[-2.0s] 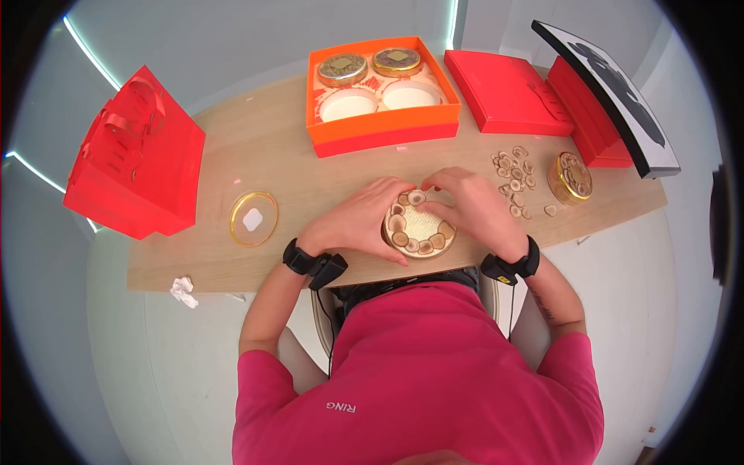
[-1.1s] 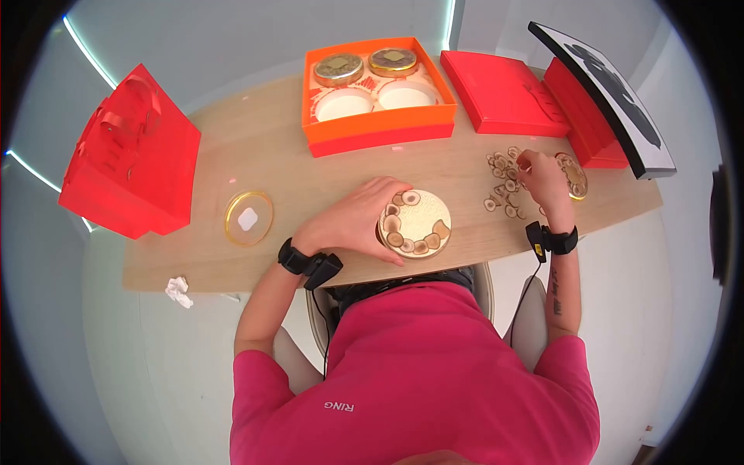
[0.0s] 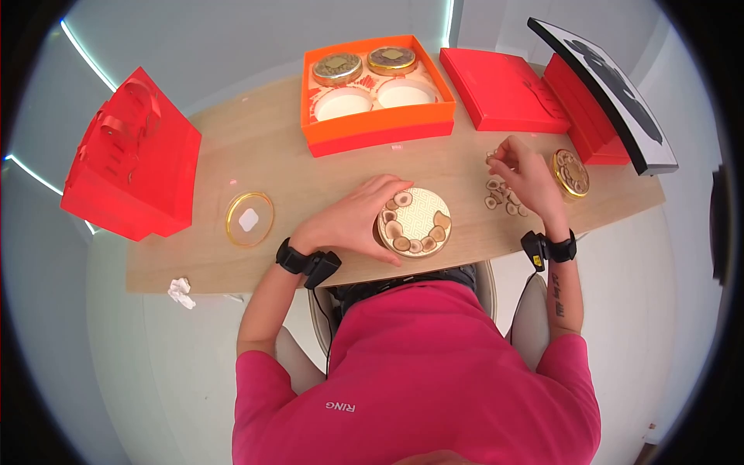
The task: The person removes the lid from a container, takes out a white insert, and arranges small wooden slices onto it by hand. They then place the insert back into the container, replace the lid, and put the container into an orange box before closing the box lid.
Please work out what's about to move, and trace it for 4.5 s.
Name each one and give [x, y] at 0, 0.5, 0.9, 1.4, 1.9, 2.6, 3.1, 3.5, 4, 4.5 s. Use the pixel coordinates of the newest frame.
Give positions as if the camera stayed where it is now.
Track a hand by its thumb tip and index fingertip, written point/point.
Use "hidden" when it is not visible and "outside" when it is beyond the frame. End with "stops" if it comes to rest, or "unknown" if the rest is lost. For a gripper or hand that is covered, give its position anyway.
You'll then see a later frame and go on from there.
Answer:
small wooden slice: [493, 158] [425, 190] [418, 197] [416, 198] [409, 202] stops
small wooden slice: hidden hidden hidden hidden [503, 174] [446, 189] [423, 201] [421, 202] [405, 203] [405, 203]
right hand: [492, 167]/[500, 162] [423, 206]/[430, 186] [424, 207]/[426, 186] [422, 207]/[423, 191] [505, 176]/[506, 168] [452, 187]/[455, 182] [435, 198]/[436, 185] [429, 214]/[424, 194] [439, 191]/[439, 176] [508, 200]/[506, 186]

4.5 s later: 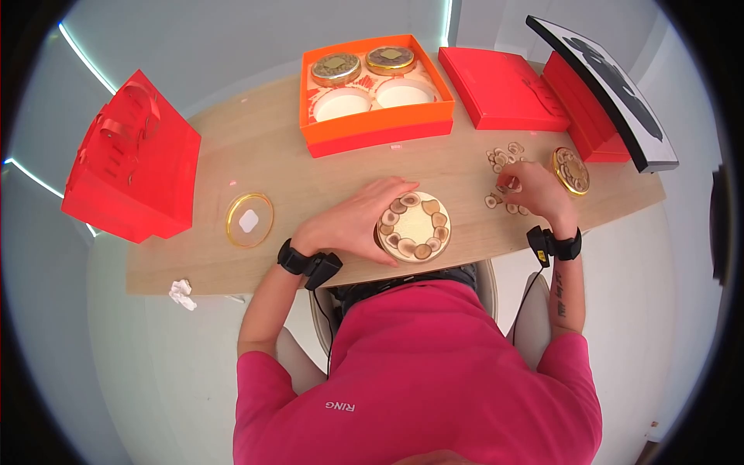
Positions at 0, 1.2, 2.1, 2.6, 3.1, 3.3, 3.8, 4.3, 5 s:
small round wooden slice: [502, 188] [438, 191] [402, 222] stops
small tan wooden slice: hidden hidden hidden [498, 188] [492, 189] [462, 185] [412, 203] [399, 210] [399, 210]
brown wooden slice: hidden hidden hidden hidden hidden hidden hidden [490, 197] [476, 188]
right hand: [508, 199]/[506, 185] [444, 189]/[443, 180] [435, 189]/[436, 181] [504, 193]/[504, 183] [498, 191]/[499, 184] [469, 186]/[468, 179] [424, 208]/[420, 197] [500, 169]/[497, 162] [479, 190]/[483, 183]

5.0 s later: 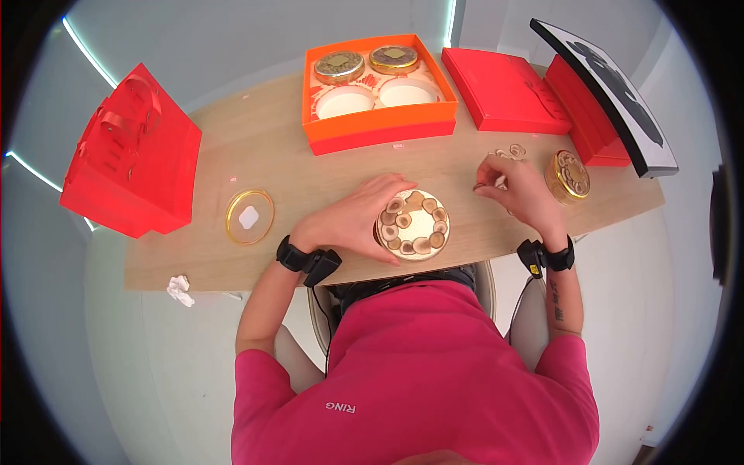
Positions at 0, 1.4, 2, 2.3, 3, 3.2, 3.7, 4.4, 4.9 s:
brown wooden slice: [478, 188] [413, 216] stops
oval wooden slice: hidden hidden hidden hidden [492, 179] [466, 184] [424, 208] stops
right hand: [481, 191]/[485, 184] [507, 191]/[508, 180] [508, 186]/[510, 179] [511, 181]/[511, 175] [495, 179]/[502, 174] [472, 188]/[478, 181] [433, 208]/[435, 197] [483, 164]/[484, 155] [520, 199]/[526, 189]

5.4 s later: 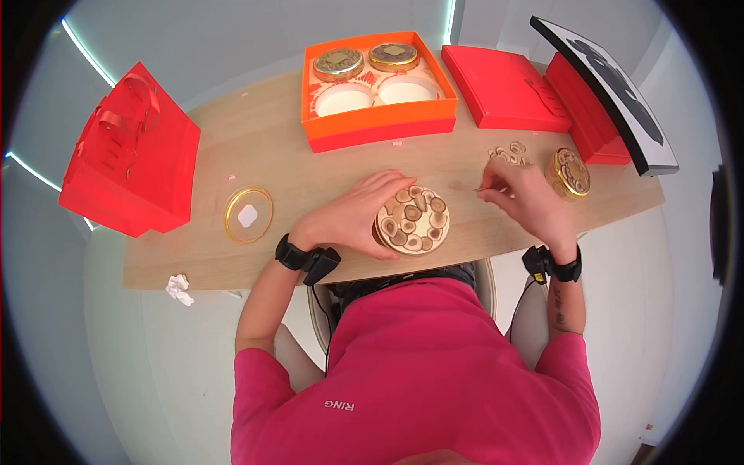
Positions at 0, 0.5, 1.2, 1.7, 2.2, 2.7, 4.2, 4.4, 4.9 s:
pale wooden slice: [480, 191] [424, 225] stops
small pale wooden slice: [460, 186] [437, 180] [439, 182] [430, 195] [422, 198] [430, 194] [425, 206] stops
pale-rimmed wooden slice: hidden hidden hidden hidden hidden hidden [454, 188] [428, 196] [408, 210]
right hand: [486, 193]/[490, 185] [439, 226]/[435, 217] [443, 182]/[441, 172] [437, 193]/[436, 185] [428, 203]/[427, 193] [442, 193]/[440, 184] [465, 188]/[468, 181] [439, 201]/[437, 190] [471, 177]/[468, 169]

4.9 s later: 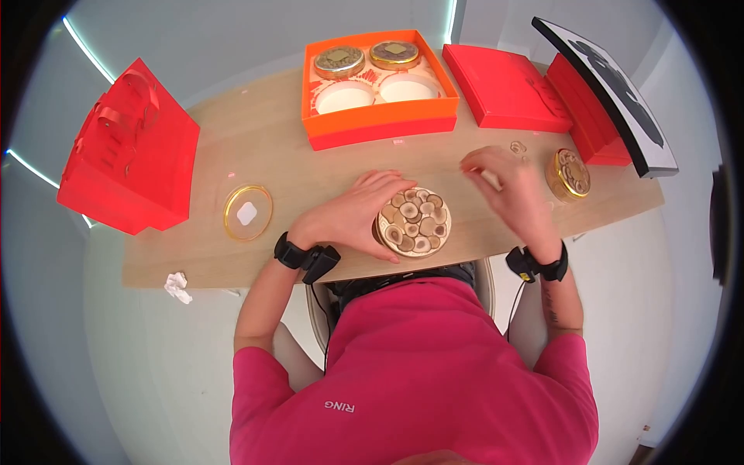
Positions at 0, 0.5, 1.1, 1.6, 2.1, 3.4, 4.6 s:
thin wooden slice: hidden hidden hidden [519, 199] [459, 209] [431, 220] hidden
left hand: [394, 262]/[414, 185] [388, 251]/[413, 183] [386, 251]/[412, 185] [386, 249]/[411, 183] [390, 251]/[411, 184] stops
right hand: [472, 176]/[470, 168] [521, 210]/[521, 195] [518, 204]/[515, 194] [521, 200]/[523, 193] [469, 208]/[469, 198] [446, 224]/[444, 216] [552, 208]/[554, 195]

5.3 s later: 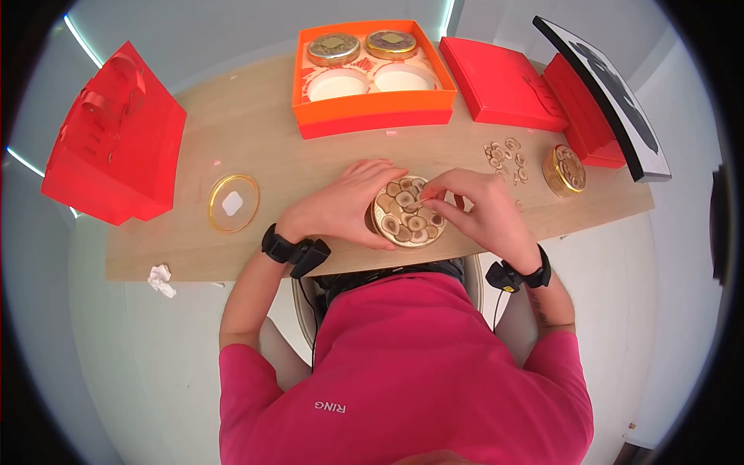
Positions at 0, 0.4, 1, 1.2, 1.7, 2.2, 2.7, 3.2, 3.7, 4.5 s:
teardrop wooden slice: [415, 206] [406, 206] [394, 209] stops
small wooden slice: hidden hidden hidden hidden [504, 178] [502, 179] [423, 204] hidden hidden hidden
small wooden slice: hidden hidden hidden hidden hidden hidden hidden hidden [522, 174] [445, 185]
right hand: [435, 203]/[428, 192] [425, 202]/[421, 191] [516, 165]/[516, 157] [515, 181]/[515, 172] [507, 181]/[509, 173] [506, 181]/[507, 174] [437, 206]/[431, 198] [527, 163]/[523, 154] [523, 173]/[524, 164] [455, 187]/[453, 179]

